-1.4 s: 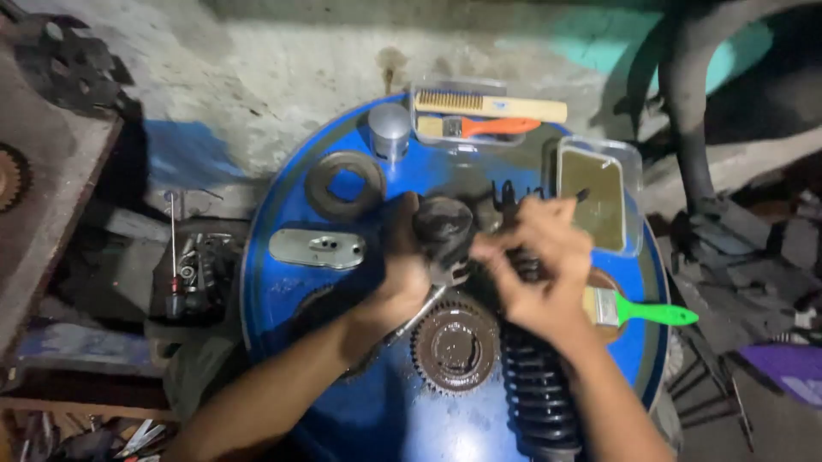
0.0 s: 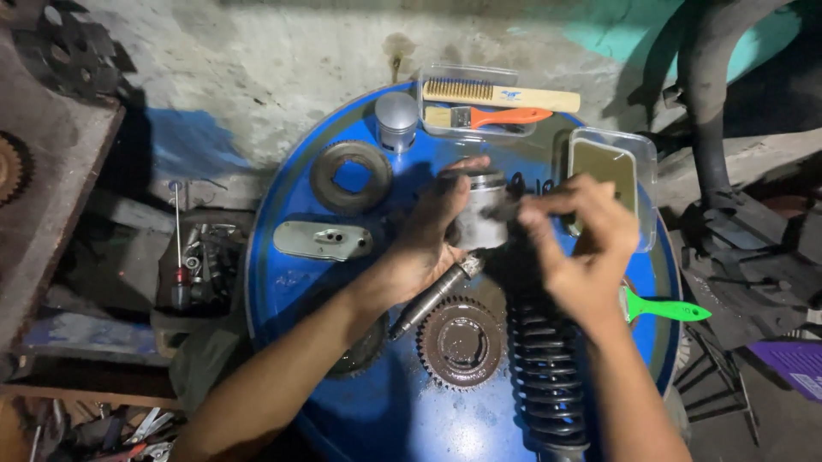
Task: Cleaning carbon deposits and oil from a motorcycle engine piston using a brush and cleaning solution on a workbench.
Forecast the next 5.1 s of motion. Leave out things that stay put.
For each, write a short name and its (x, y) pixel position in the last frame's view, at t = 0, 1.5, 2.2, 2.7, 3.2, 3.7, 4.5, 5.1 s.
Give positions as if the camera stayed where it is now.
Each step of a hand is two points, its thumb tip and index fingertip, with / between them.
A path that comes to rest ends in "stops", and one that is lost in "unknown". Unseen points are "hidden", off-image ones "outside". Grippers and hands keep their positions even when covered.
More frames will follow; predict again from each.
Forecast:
dirty metal piston: (479, 209) (465, 190) (466, 205) (454, 222) (452, 228) (454, 232) (460, 236) (453, 235)
small black scrubbing brush: (546, 205) (647, 210) (524, 215) (535, 214) (536, 205) (544, 210) (545, 208) (529, 226)
left hand: (465, 184)/(487, 158) (487, 213)/(466, 154) (437, 164)/(476, 175) (452, 179)/(455, 184) (453, 188)/(451, 189) (461, 189)/(462, 193) (467, 190)/(465, 210) (445, 182)/(442, 204)
right hand: (520, 205)/(524, 210) (650, 217)/(653, 220) (500, 215)/(500, 214) (497, 221)/(499, 224) (505, 210)/(506, 218) (506, 213)/(505, 218) (510, 206)/(511, 217) (477, 243)/(480, 250)

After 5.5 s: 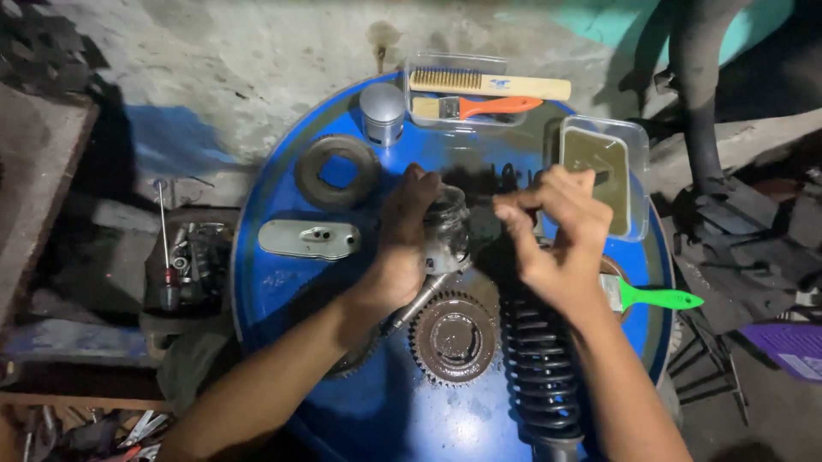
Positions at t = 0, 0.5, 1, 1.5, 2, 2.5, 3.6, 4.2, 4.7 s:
small black scrubbing brush: (534, 203) (533, 201) (537, 201) (519, 217) (507, 225) (505, 226) (506, 225) (539, 221) (532, 218)
left hand: (437, 175)/(436, 198) (432, 163)/(428, 195) (439, 165)/(436, 193) (429, 162)/(425, 185) (436, 169)/(433, 193) (443, 167)/(440, 192) (426, 165)/(424, 186) (447, 175)/(445, 202) (459, 168)/(451, 203)
right hand: (495, 205)/(495, 211) (493, 202)/(493, 210) (493, 206)/(498, 213) (473, 229)/(480, 236) (455, 245)/(458, 258) (447, 249)/(462, 272) (454, 246)/(456, 249) (494, 224)/(493, 215) (492, 221)/(488, 209)

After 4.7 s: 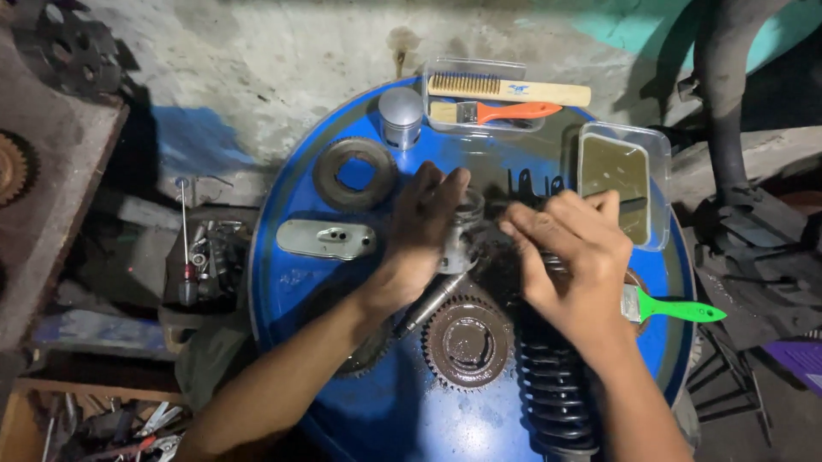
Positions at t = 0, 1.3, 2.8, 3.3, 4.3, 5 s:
dirty metal piston: (460, 231) (493, 219) (454, 244) (455, 242) (456, 244) (458, 247)
small black scrubbing brush: (550, 225) (576, 202) (531, 219) (533, 223) (521, 235) (545, 226)
left hand: (476, 173)/(467, 207) (473, 190)/(480, 175) (437, 206)/(448, 218) (419, 181)/(445, 219) (435, 184)/(456, 224) (444, 175)/(457, 224)
right hand: (509, 226)/(504, 215) (534, 192)/(532, 201) (500, 227)/(516, 237) (501, 229)/(529, 252) (484, 249)/(508, 289) (510, 235)/(515, 274)

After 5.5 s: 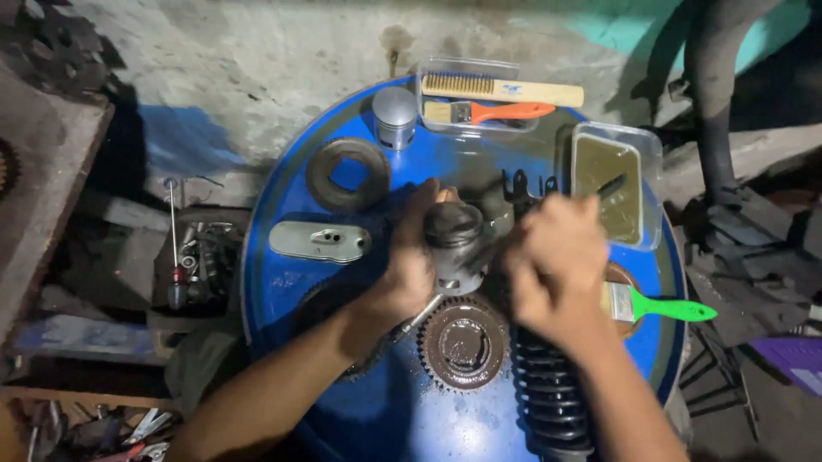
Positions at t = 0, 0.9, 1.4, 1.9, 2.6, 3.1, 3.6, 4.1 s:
dirty metal piston: (455, 246) (456, 242) (453, 246) (461, 248) (455, 263) (454, 265) (455, 235) (467, 217)
small black scrubbing brush: (545, 226) (533, 221) (536, 224) (546, 225) (544, 232) (532, 249) (626, 188) (657, 183)
left hand: (436, 178)/(449, 223) (430, 177)/(446, 202) (439, 176)/(453, 215) (446, 182)/(452, 222) (452, 205)/(466, 241) (454, 203)/(459, 228) (446, 171)/(492, 223) (494, 220)/(499, 233)
right hand: (514, 243)/(521, 277) (506, 241)/(512, 269) (509, 246)/(516, 279) (517, 239)/(526, 276) (513, 237)/(520, 275) (493, 266)/(502, 302) (610, 174)/(615, 217) (664, 203)/(647, 177)

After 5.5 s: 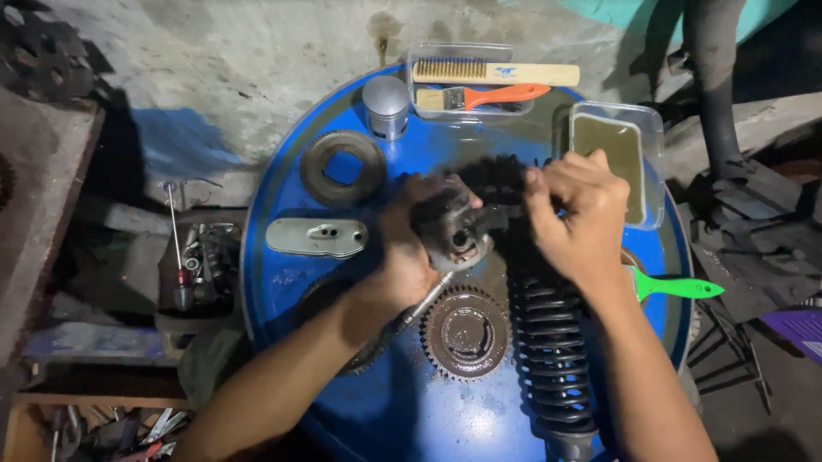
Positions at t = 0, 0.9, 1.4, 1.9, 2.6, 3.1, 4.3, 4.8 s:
dirty metal piston: (451, 228) (465, 245) (464, 249) (465, 247) (456, 246) (455, 253) (452, 239) (452, 226)
left hand: (442, 176)/(476, 197) (456, 216)/(490, 217) (459, 227)/(498, 229) (433, 222)/(471, 218) (462, 214)/(455, 237) (454, 217)/(464, 232) (438, 195)/(442, 205) (449, 182)/(458, 201)
right hand: (533, 168)/(543, 217) (535, 195)/(539, 224) (534, 196)/(537, 232) (532, 195)/(543, 230) (539, 172)/(547, 207) (532, 195)/(543, 229) (537, 182)/(551, 221) (529, 191)/(537, 218)

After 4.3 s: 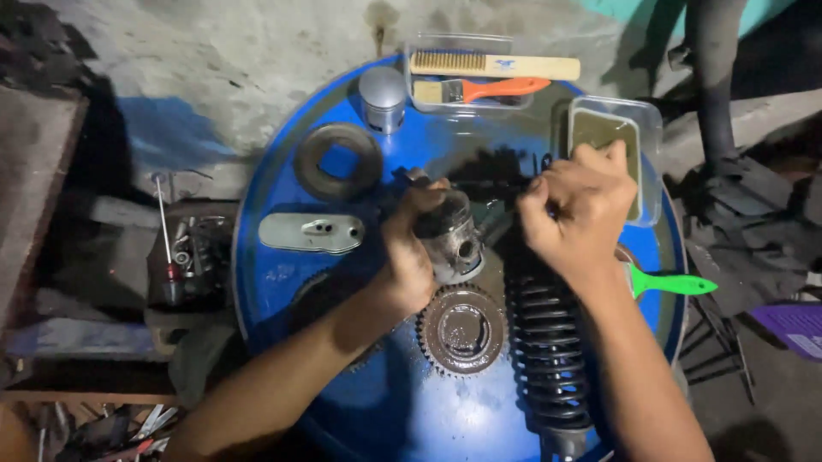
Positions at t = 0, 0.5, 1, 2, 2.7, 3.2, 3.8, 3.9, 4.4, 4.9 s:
small black scrubbing brush: (533, 203) (529, 201) (534, 216) (518, 225) (537, 207) (534, 205) (530, 226) (542, 208) stops
left hand: (435, 192)/(439, 203) (447, 179)/(456, 198) (475, 192)/(481, 196) (479, 202)/(470, 203) (473, 204)/(469, 214) (465, 203)/(464, 209) (466, 205)/(462, 220) (465, 204)/(464, 220) (465, 199)/(460, 217) (463, 194)/(460, 210)
right hand: (536, 180)/(549, 219) (527, 188)/(535, 216) (528, 201)/(532, 234) (507, 221)/(515, 249) (530, 186)/(547, 225) (529, 182)/(550, 223) (501, 216)/(528, 264) (533, 186)/(553, 232) (530, 192)/(546, 232) (538, 186)/(552, 232)

